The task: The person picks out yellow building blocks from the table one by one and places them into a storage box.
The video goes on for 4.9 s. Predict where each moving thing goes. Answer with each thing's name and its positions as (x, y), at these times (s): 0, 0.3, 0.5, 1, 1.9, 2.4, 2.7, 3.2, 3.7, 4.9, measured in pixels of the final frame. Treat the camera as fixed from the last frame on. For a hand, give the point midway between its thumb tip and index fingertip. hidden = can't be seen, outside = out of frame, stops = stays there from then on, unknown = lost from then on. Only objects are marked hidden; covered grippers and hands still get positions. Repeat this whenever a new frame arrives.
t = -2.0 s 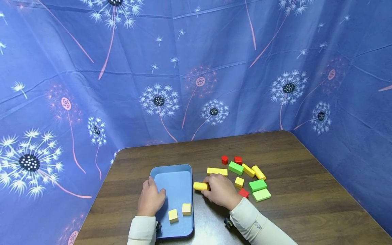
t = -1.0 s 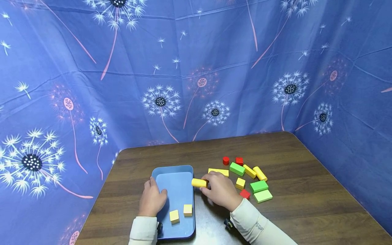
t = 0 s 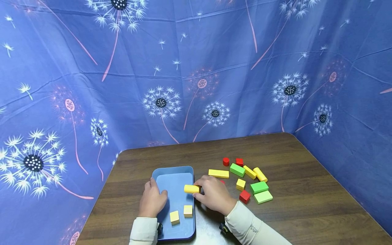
yellow cylinder block: (192, 189) (189, 190) (188, 190) (187, 191) (183, 194) stops
right hand: (196, 193) (194, 194) (193, 194) (191, 195) (187, 197) stops

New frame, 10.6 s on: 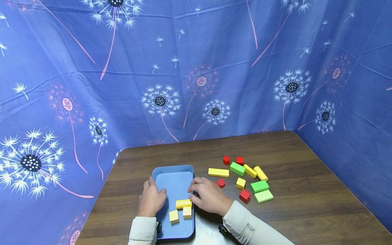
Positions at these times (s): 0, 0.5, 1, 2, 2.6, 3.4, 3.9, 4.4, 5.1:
right hand: (192, 197) (195, 192) (204, 183) (218, 177) (220, 177) (220, 177) (221, 177) stops

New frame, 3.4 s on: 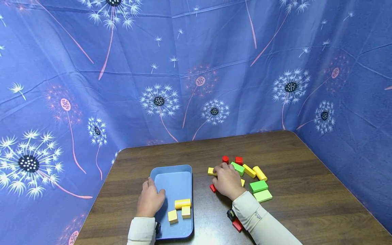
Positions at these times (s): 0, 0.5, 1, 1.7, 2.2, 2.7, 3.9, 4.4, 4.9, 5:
long flat yellow block: (217, 172) (217, 172) (218, 174) (217, 176) (217, 172) (216, 171) (215, 167) (211, 166) (208, 165) (206, 165)
right hand: (219, 177) (220, 177) (221, 179) (222, 179) (221, 169) (220, 172) (218, 170) (215, 168) (212, 169) (211, 171)

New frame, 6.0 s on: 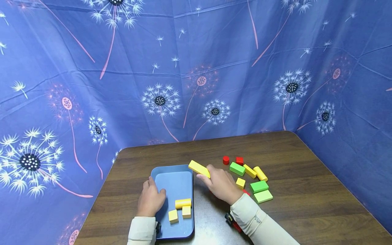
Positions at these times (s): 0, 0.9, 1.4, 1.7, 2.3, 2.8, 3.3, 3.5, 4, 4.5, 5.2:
long flat yellow block: (200, 169) (192, 177) (187, 183) (187, 184) (189, 186) (189, 186) (188, 186) (188, 185) (187, 189) (185, 188) (183, 187)
right hand: (207, 178) (201, 182) (195, 189) stops

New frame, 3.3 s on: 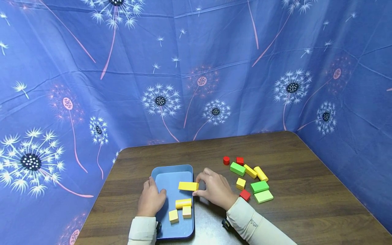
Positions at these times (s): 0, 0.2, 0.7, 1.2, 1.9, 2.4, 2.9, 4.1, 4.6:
long flat yellow block: (188, 186) (188, 185) (187, 189) (186, 188) (183, 187) (178, 189) stops
right hand: (198, 192) (198, 191) (196, 188) (196, 190) (197, 190) (197, 191) (197, 192) (208, 189) (212, 187)

